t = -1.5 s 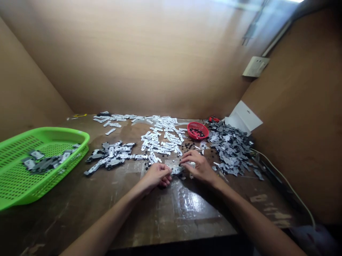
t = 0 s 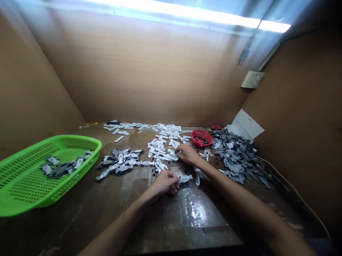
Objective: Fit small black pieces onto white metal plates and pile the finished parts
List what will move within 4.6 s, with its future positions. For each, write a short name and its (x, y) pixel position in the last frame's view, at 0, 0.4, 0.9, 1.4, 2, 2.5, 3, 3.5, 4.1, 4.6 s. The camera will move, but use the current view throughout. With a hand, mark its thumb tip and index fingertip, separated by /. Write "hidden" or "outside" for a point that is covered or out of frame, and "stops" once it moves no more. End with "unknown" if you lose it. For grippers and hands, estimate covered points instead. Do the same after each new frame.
grey metal base plate: (185, 179) (185, 178) (185, 178) (185, 177) (183, 178) (183, 173) (183, 174) (140, 148) hidden hidden
narrow white metal plate: (177, 151) (181, 153) (198, 162) (186, 172) (183, 175) (183, 171) (183, 172) (139, 146) hidden hidden
left hand: (181, 179)/(179, 183) (182, 178)/(179, 183) (182, 178)/(180, 182) (181, 176)/(179, 181) (181, 176)/(179, 181) (179, 172)/(178, 177) (180, 173)/(177, 178) (145, 153)/(147, 152) (200, 192)/(200, 188) (192, 197)/(197, 187)
right hand: (177, 155)/(175, 153) (184, 156)/(180, 152) (200, 159)/(197, 156) (192, 170)/(191, 169) (189, 171)/(189, 170) (191, 168)/(189, 170) (189, 169)/(191, 175) (223, 152)/(216, 147) (223, 155)/(221, 155) (220, 151)/(219, 152)

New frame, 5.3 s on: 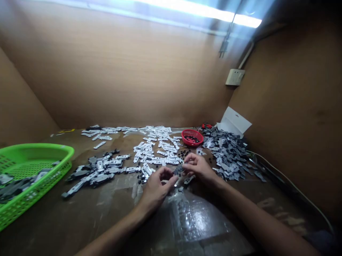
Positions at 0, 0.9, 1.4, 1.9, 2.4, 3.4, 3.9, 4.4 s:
grey metal base plate: (178, 171) (177, 177) (174, 177) (172, 176) (171, 173) (177, 186) (171, 184) (171, 183)
left hand: (176, 177)/(174, 176) (174, 175)/(172, 181) (171, 176)/(169, 182) (169, 175)/(168, 180) (166, 174)/(166, 178) (173, 184)/(172, 188) (172, 183)/(172, 187) (171, 182)/(171, 186)
right hand: (185, 166)/(185, 162) (198, 154)/(195, 152) (182, 174)/(182, 174) (181, 176)/(181, 176) (191, 178)/(187, 177) (184, 173)/(182, 173) (177, 186)/(174, 187) (177, 185)/(173, 184)

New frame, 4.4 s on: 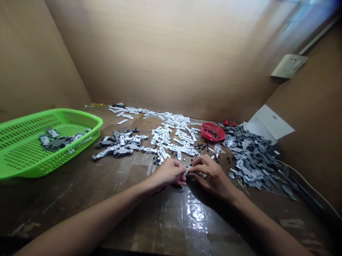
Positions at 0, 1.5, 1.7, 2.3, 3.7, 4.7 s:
grey metal base plate: (187, 171) (194, 170) (195, 170) (195, 168) (194, 171) (192, 170)
narrow white metal plate: (203, 174) (203, 174) (201, 172) (200, 169) (194, 166) (191, 167)
right hand: (194, 175)/(190, 173) (212, 171)/(207, 168) (209, 172)/(206, 171) (210, 172)/(207, 172) (205, 164)/(204, 162) (201, 165)/(199, 162)

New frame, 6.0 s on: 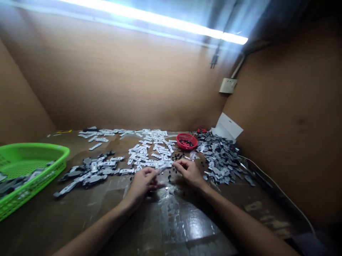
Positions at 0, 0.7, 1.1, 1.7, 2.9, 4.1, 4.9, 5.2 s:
grey metal base plate: hidden hidden (171, 172) (165, 177) hidden (168, 179) (165, 180) (165, 180)
left hand: (157, 169)/(155, 173) (155, 167)/(157, 167) (167, 180)/(166, 176) (165, 180)/(164, 182) (150, 248)/(167, 251) (167, 183)/(164, 184) stops
right hand: (177, 164)/(175, 166) (212, 153)/(210, 149) (178, 167)/(177, 164) (171, 174)/(169, 175) (185, 158)/(184, 155) (175, 169)/(172, 169) (174, 176)/(171, 177) (173, 177)/(170, 178)

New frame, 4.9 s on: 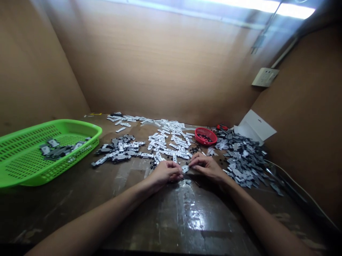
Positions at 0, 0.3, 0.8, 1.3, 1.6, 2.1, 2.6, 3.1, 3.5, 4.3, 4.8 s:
right hand: (193, 167)/(190, 167) (193, 167)/(189, 168) (196, 159)/(194, 162) (192, 166)/(195, 174) (191, 167)/(194, 173) (194, 165)/(193, 165) (195, 168)/(192, 168) (195, 165)/(193, 163) (194, 165)/(197, 170) (201, 161)/(198, 160) (203, 160)/(202, 159)

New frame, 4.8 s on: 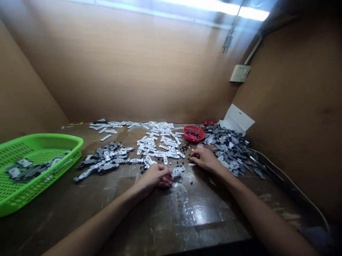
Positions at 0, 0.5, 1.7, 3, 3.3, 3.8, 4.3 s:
grey metal base plate: (178, 171) (177, 171) (170, 172) (177, 172) stops
narrow white metal plate: hidden hidden hidden (188, 152) (183, 159) (177, 169) (176, 171)
right hand: (192, 157)/(191, 157) (192, 155)/(189, 154) (176, 173)/(173, 172) (193, 151)/(191, 147) (188, 157)/(186, 155) (184, 164)/(184, 164) (181, 166)/(181, 166)

